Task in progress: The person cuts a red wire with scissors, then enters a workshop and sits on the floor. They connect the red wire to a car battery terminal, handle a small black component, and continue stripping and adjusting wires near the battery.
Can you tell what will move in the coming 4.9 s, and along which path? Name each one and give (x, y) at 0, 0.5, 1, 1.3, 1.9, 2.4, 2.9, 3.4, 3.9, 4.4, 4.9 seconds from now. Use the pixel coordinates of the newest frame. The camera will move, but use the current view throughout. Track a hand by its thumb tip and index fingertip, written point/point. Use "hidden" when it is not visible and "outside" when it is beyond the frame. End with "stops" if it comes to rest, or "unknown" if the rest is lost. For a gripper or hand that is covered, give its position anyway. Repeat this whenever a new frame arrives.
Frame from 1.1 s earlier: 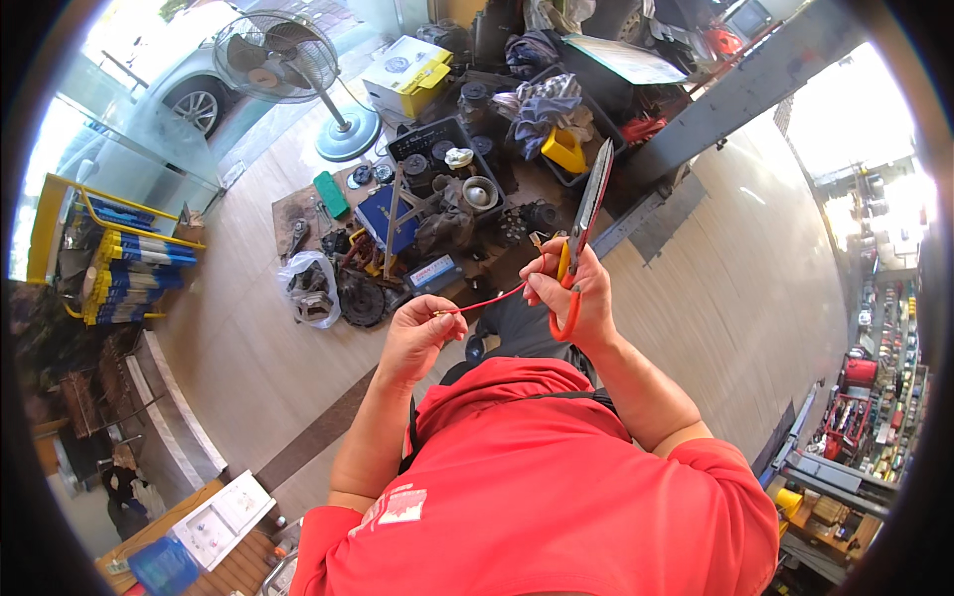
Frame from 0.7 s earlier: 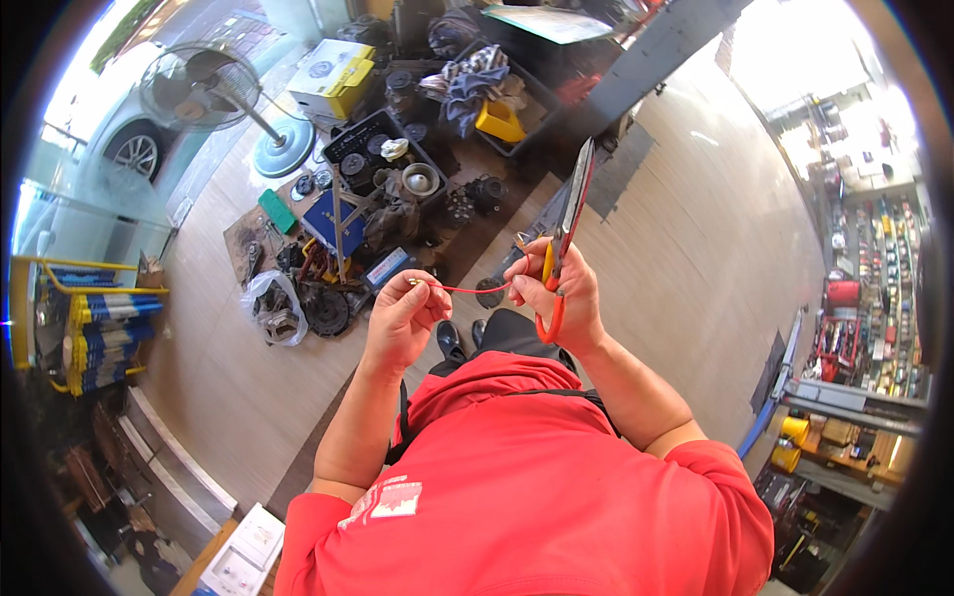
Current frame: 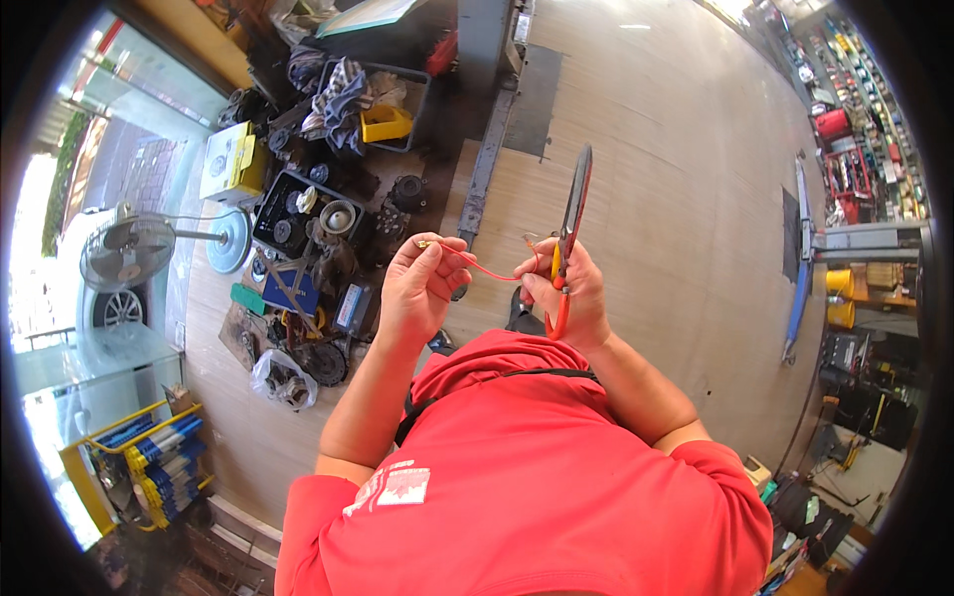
large scissors with red and yellow handles: (568, 243) (680, 228) (705, 203) (719, 152) (721, 102) (718, 97) (716, 100) (693, 90) (695, 93) (692, 97) (689, 111)
short red wire: (486, 271) (621, 243) (659, 195) (672, 138) (668, 93) (673, 89) (673, 84) (675, 94) stops
left hand: (430, 245)/(437, 242) (585, 217)/(590, 212) (642, 155)/(649, 155) (645, 100)/(654, 104) (627, 66)/(639, 73) (643, 70)/(651, 79) (660, 75)/(664, 86) (668, 85)/(670, 97) (670, 91)/(676, 103) (673, 95)/(675, 104) (661, 75)/(667, 87)
right hand: (528, 278)/(536, 249) (650, 245)/(657, 225) (678, 211)/(683, 199) (691, 156)/(698, 148) (697, 106)/(701, 99) (701, 102)/(702, 98) (700, 102)/(702, 102) (680, 98)/(684, 91) (682, 99)/(684, 96) (680, 109)/(683, 98) (692, 128)/(700, 112)

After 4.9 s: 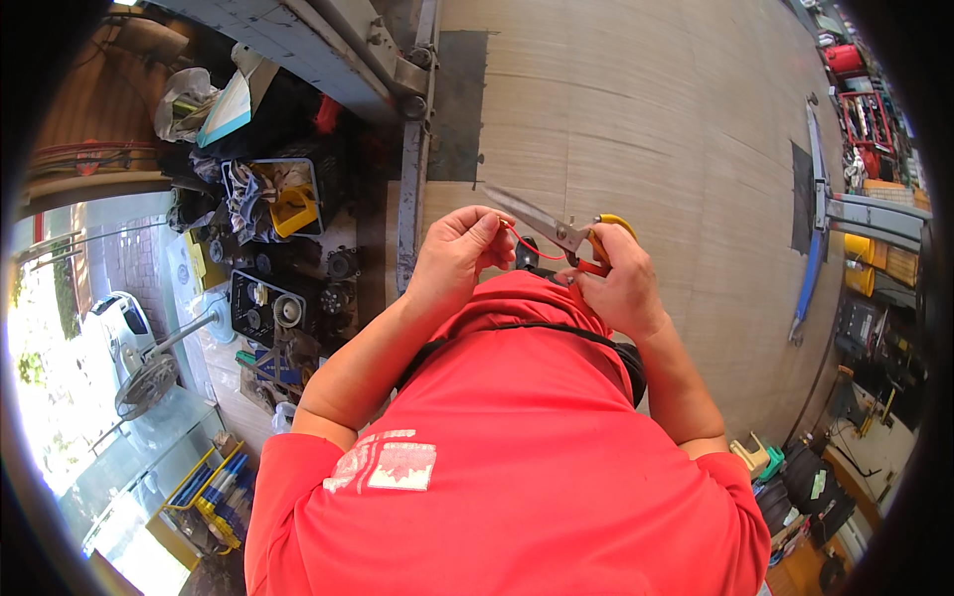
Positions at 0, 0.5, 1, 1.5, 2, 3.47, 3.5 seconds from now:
large scissors with red and yellow handles: (568, 237) (595, 259) (592, 259) (594, 262) (578, 265) (607, 214) (609, 208)
short red wire: (529, 247) (518, 238) (512, 243) (508, 246) (504, 245) (435, 162) (442, 152)
left hand: (493, 216)/(513, 226) (485, 202)/(505, 213) (486, 207)/(502, 215) (495, 214)/(504, 228) (478, 209)/(496, 220) (383, 140)/(397, 145) (391, 128)/(405, 134)
right hand: (569, 271)/(588, 235) (600, 287)/(620, 250) (597, 289)/(618, 250) (595, 292)/(617, 252) (580, 298)/(606, 261) (596, 233)/(622, 231) (598, 227)/(624, 225)

